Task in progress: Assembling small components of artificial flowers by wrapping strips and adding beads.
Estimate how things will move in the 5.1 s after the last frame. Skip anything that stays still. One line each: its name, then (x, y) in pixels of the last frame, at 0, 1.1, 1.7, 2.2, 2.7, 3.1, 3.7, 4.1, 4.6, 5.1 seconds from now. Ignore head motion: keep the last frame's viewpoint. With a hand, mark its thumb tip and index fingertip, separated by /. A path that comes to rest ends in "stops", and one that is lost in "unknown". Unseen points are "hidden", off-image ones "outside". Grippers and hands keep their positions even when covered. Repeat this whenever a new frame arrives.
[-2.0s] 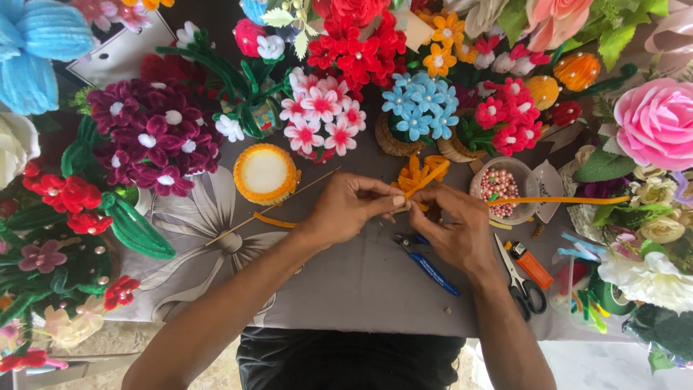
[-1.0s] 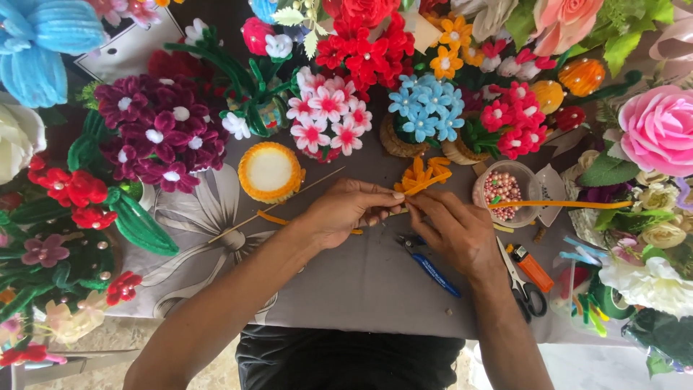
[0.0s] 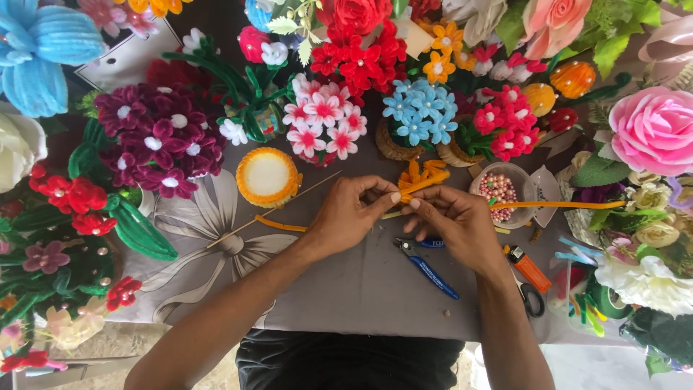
left hand: (397, 196)/(399, 195) (395, 202)/(398, 208) (392, 203)/(397, 206) (397, 203)/(400, 206) (407, 209)/(408, 208) (407, 199)/(408, 195) (405, 197)/(405, 193) stops
right hand: (412, 203)/(407, 199) (407, 212)/(405, 196) (413, 211)/(407, 202) (409, 212)/(405, 205) (431, 188)/(433, 192) (435, 188)/(437, 195) (430, 190)/(430, 185) (417, 194)/(413, 195) stops

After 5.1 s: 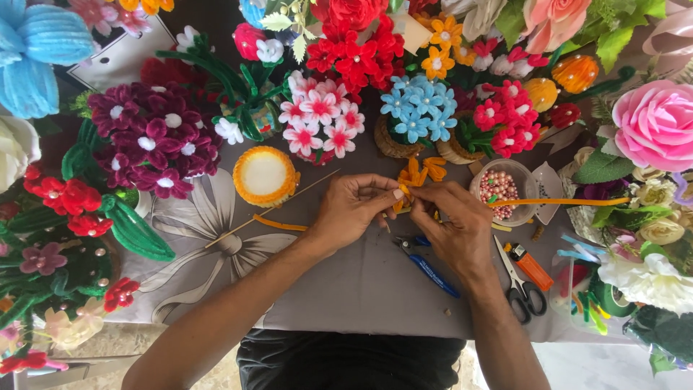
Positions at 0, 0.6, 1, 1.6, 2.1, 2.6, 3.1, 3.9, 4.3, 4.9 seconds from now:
left hand: (401, 196)/(400, 189) (401, 196)/(402, 194) (400, 195)/(403, 192) (394, 194)/(393, 189) (397, 199)/(399, 197) (400, 199)/(402, 198) (389, 198)/(392, 200) (402, 191)/(406, 188) (398, 186)/(401, 186) (391, 184)/(395, 184)
right hand: (415, 193)/(408, 191) (412, 194)/(408, 194) (412, 195)/(408, 197) (405, 199)/(404, 193) (404, 205)/(406, 202) (409, 198)/(408, 199) (400, 205)/(400, 195) (414, 192)/(409, 200) (412, 189)/(406, 196) (400, 198)/(402, 183)

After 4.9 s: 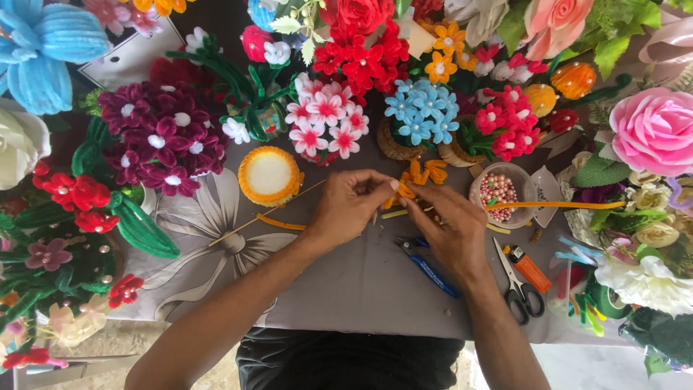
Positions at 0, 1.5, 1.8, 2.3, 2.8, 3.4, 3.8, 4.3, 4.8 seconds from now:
left hand: (394, 185)/(397, 185) (404, 190)/(403, 182) (406, 192)/(405, 182) (403, 182)/(402, 174) (403, 189)/(403, 184) (397, 199)/(397, 197) (391, 205)/(394, 202) (390, 214)/(391, 213) (386, 197)/(386, 196)
right hand: (403, 199)/(405, 184) (413, 194)/(410, 196) (411, 194)/(404, 196) (402, 197)/(413, 172) (407, 191)/(415, 180) (405, 203)/(403, 196) (405, 205)/(401, 200) (402, 207)/(403, 202) (402, 201)/(405, 185)

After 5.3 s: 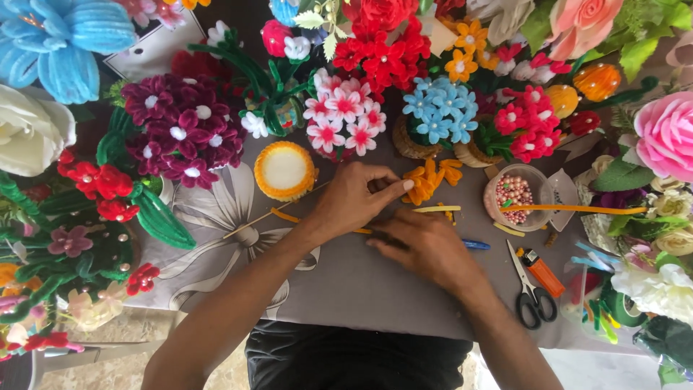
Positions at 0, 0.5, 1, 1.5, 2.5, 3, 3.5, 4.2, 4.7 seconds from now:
orange pipe cleaner strip: (363, 231) (426, 207) (428, 202) (430, 210) (441, 178) (432, 207) (435, 222) (431, 229) (431, 216)
left hand: (409, 181)/(406, 190) (416, 209)/(415, 209) (418, 202)/(422, 204) (422, 210)/(425, 215) (418, 191)/(423, 172) (411, 166)/(421, 192) (433, 210)/(422, 238) (430, 218)/(415, 244) (424, 196)/(419, 228)
right hand: (371, 240)/(371, 228) (426, 210)/(424, 203) (431, 205)/(432, 198) (435, 211)/(433, 213) (503, 178)/(499, 175) (478, 196)/(477, 192) (443, 205)/(441, 202) (438, 210)/(436, 207) (444, 198)/(445, 197)

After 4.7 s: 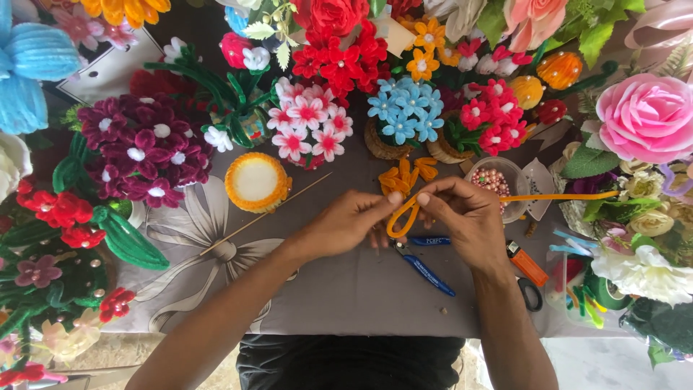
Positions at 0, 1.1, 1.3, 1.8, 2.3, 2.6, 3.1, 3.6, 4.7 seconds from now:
orange pipe cleaner strip: (403, 218) (420, 203) (421, 200) (423, 200) (425, 199) (425, 189) (429, 185) (424, 181) (409, 179)
left hand: (397, 198)/(396, 229) (406, 213)/(416, 220) (403, 212)/(414, 217) (405, 216)/(412, 224) (407, 216)/(415, 220) (407, 208)/(409, 203) (403, 200)/(407, 194) (398, 195)/(400, 197) (393, 191)/(396, 194)
right hand: (420, 198)/(420, 196) (444, 182)/(445, 184) (445, 183)/(447, 182) (446, 181)/(448, 181) (447, 183)/(449, 184) (443, 178)/(442, 179) (436, 180)/(437, 183) (431, 180)/(433, 186) (415, 197)/(412, 191)

